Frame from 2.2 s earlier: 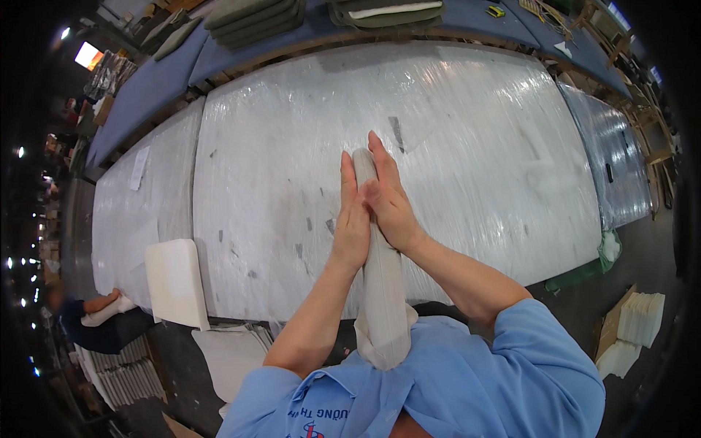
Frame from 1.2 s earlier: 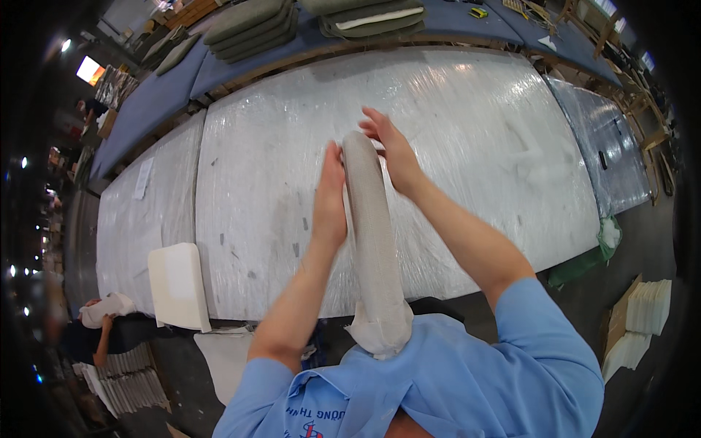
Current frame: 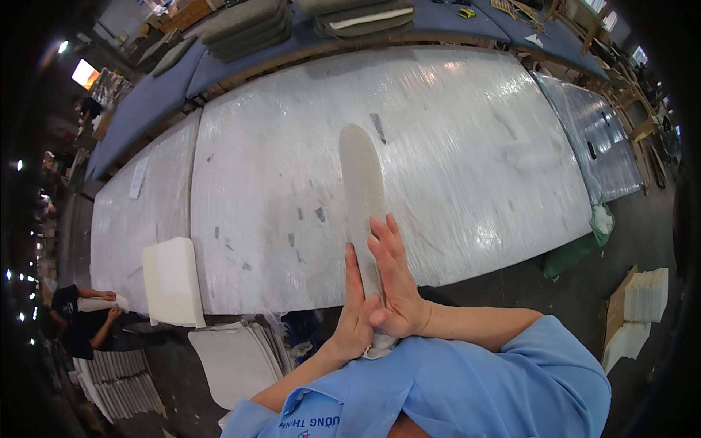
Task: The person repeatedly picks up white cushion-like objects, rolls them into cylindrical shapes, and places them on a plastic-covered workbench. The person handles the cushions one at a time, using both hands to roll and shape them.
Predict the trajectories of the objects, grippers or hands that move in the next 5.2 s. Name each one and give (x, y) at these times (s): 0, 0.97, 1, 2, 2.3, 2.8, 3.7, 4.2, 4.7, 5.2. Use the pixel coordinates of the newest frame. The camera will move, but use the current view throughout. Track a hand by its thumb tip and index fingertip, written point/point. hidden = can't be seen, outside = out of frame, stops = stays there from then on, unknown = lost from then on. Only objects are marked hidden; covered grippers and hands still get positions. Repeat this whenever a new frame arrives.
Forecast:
light gray fabric-covered cushion: (366, 224) (330, 282) (321, 289) (305, 264) (285, 294) (280, 248) (323, 256) (315, 242) (327, 288) (314, 255)
left hand: (376, 293)/(351, 247) (320, 371)/(283, 346) (311, 369)/(274, 349) (246, 294)/(223, 276) (176, 297)/(182, 269) (261, 269)/(284, 243) (273, 252)/(272, 232) (242, 157)/(237, 154) (302, 224)/(269, 194) (203, 175)/(212, 170)
right hand: (372, 314)/(374, 233) (398, 177)/(376, 190) (388, 181)/(367, 194) (339, 264)/(315, 212) (341, 299)/(308, 248) (304, 301)/(299, 252) (298, 189)/(299, 201) (249, 146)/(243, 157) (294, 222)/(281, 193) (237, 139)/(231, 154)

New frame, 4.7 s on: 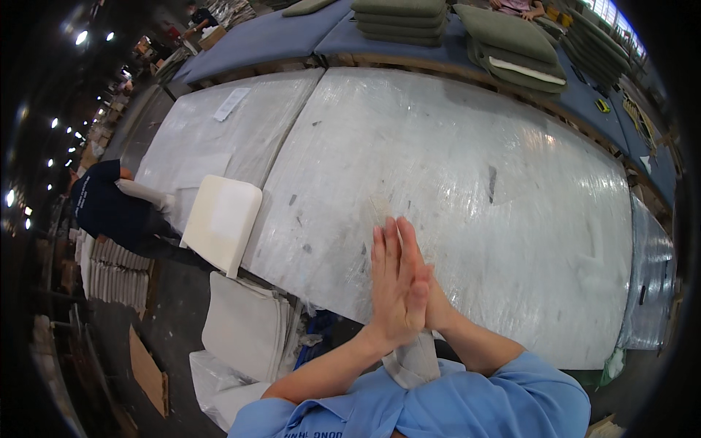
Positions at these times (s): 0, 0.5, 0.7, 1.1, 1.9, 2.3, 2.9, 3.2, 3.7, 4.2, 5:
light gray fabric-covered cushion: (411, 345) (395, 288) (389, 291) (392, 304) (367, 296) (371, 296) (370, 294) (363, 308) (381, 311) (347, 356) (463, 350)
left hand: (425, 282)/(399, 226) (327, 158)/(332, 151) (349, 157)/(351, 152) (368, 205)/(351, 176) (358, 350)/(367, 296) (320, 180)/(328, 163) (375, 293)/(343, 260) (379, 322)/(333, 286) (372, 388)/(344, 346) (304, 395)/(289, 373) (419, 359)/(403, 340)
right hand: (414, 270)/(404, 224) (377, 138)/(357, 144) (368, 147)/(350, 149) (378, 196)/(364, 174) (401, 300)/(390, 266) (345, 154)/(324, 162) (380, 294)/(377, 238) (387, 259)/(373, 236) (412, 167)/(388, 196) (395, 361)/(386, 316) (518, 367)/(516, 343)

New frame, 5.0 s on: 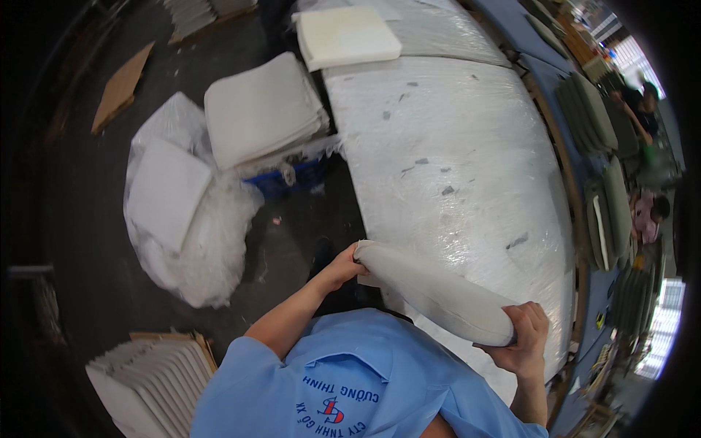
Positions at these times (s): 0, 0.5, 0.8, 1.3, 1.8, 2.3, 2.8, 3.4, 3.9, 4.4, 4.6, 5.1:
light gray fabric-covered cushion: (433, 293) (440, 307) (429, 311) (422, 322) (426, 323) (425, 323) (435, 306) (432, 328) (443, 328) (425, 345) (428, 353) (446, 357)
left hand: (372, 271)/(377, 245) (378, 282)/(377, 265) (375, 305)/(374, 291) (368, 311)/(367, 302) (364, 305)/(369, 301) (363, 301)/(369, 293) (374, 292)/(380, 288) (376, 313)/(382, 306) (376, 294)/(383, 293) (368, 296)/(383, 294) (378, 281)/(394, 279) (515, 267)/(514, 279)
right hand: (475, 343)/(504, 313) (432, 267)/(430, 262) (364, 278)/(357, 271) (355, 292)/(357, 290) (359, 287)/(366, 285) (357, 286)/(363, 285) (363, 276)/(366, 277) (355, 307)/(367, 301) (387, 275)/(396, 278) (374, 282)/(382, 287) (396, 265)/(402, 273) (544, 300)/(529, 296)

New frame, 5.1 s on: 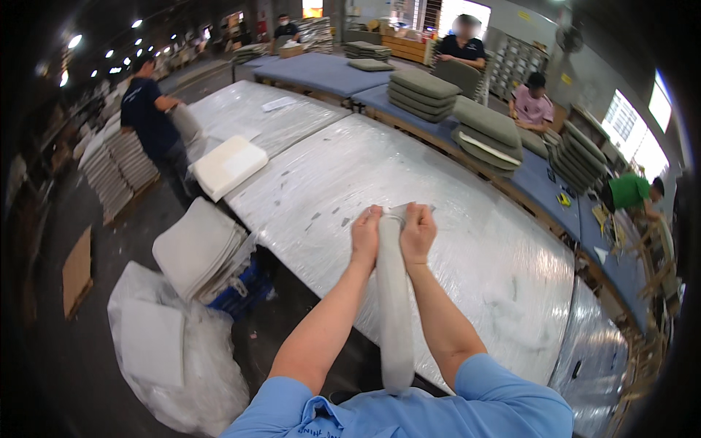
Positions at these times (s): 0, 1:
light gray fabric-covered cushion: (394, 301) (412, 264)
left hand: (373, 204)/(384, 213) (414, 184)/(420, 192)
right hand: (409, 200)/(402, 211) (436, 191)/(432, 199)

